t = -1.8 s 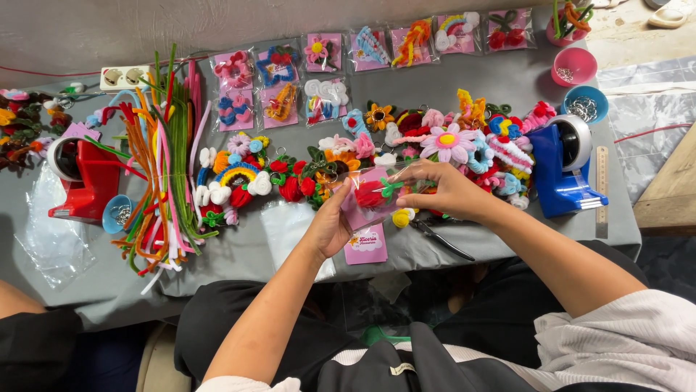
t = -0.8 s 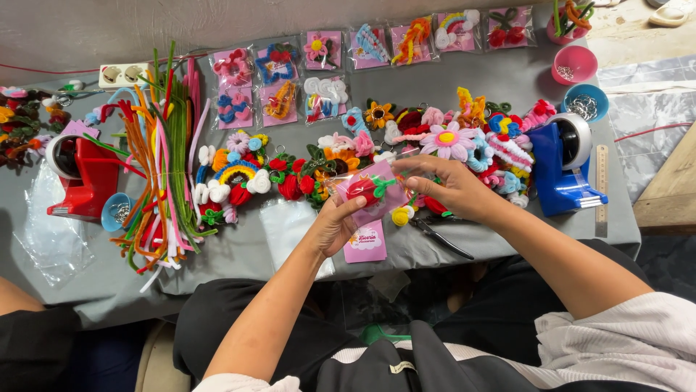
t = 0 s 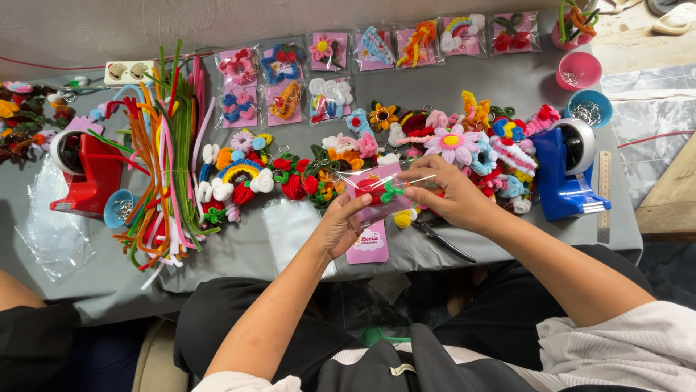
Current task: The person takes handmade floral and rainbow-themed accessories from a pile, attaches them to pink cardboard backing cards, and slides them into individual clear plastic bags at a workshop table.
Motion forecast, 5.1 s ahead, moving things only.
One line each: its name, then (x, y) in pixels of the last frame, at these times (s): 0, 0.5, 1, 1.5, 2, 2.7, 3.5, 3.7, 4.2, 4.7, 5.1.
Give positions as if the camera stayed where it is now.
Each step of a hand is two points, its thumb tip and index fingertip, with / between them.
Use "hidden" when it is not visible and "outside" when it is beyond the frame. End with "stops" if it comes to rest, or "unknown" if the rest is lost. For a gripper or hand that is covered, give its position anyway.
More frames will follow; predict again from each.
clear bag with red-and-green accessory on pink card: (377, 193) (379, 196) (378, 196) (371, 186) (374, 201) (375, 203) (379, 211) (380, 212) (383, 212) (389, 214) (391, 222)
left hand: (369, 197)/(373, 182) (369, 199)/(374, 185) (367, 195)/(372, 186) (366, 197)/(364, 175) (358, 199)/(360, 191) (357, 187)/(362, 185) (371, 196)/(369, 191) (372, 197)/(368, 194) (365, 189)/(365, 195) (376, 198)/(374, 202) (376, 200)/(376, 205)
right hand: (407, 195)/(396, 177) (404, 211)/(398, 169) (410, 198)/(401, 192) (415, 185)/(415, 171) (414, 199)/(411, 197) (412, 194)/(412, 189) (409, 193)/(410, 186) (410, 193)/(411, 184) (413, 183)/(406, 195) (408, 202)/(401, 193) (408, 208)/(405, 202)

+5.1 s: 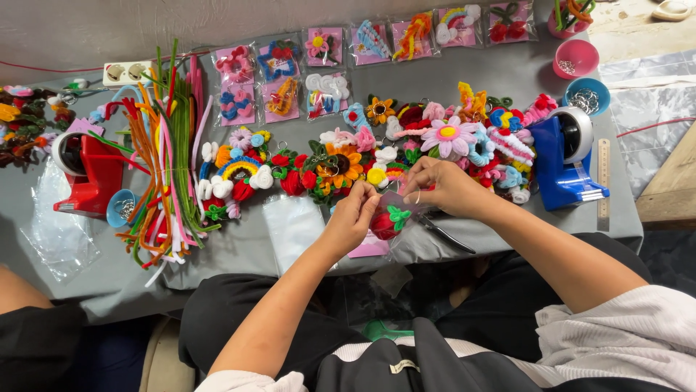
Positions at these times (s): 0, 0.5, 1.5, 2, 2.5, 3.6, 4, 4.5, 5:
clear bag with red-and-green accessory on pink card: (390, 218) (382, 212) (377, 200) (377, 202) (376, 202) (380, 202) (382, 203) (382, 197) (378, 148)
left hand: (375, 196)/(375, 201) (361, 186)/(362, 190) (350, 177)/(358, 178) (352, 179)/(358, 179) (356, 178)/(357, 178) (350, 173)/(357, 178) (351, 175)/(355, 175) (350, 175)/(355, 178) (356, 167)/(357, 162)
right hand: (407, 204)/(405, 198) (411, 162)/(403, 193) (414, 169)/(419, 148) (408, 171)/(404, 167) (402, 173)/(396, 173) (418, 162)/(405, 167) (414, 167)/(414, 152) (407, 169)/(408, 154) (414, 162)/(416, 140)

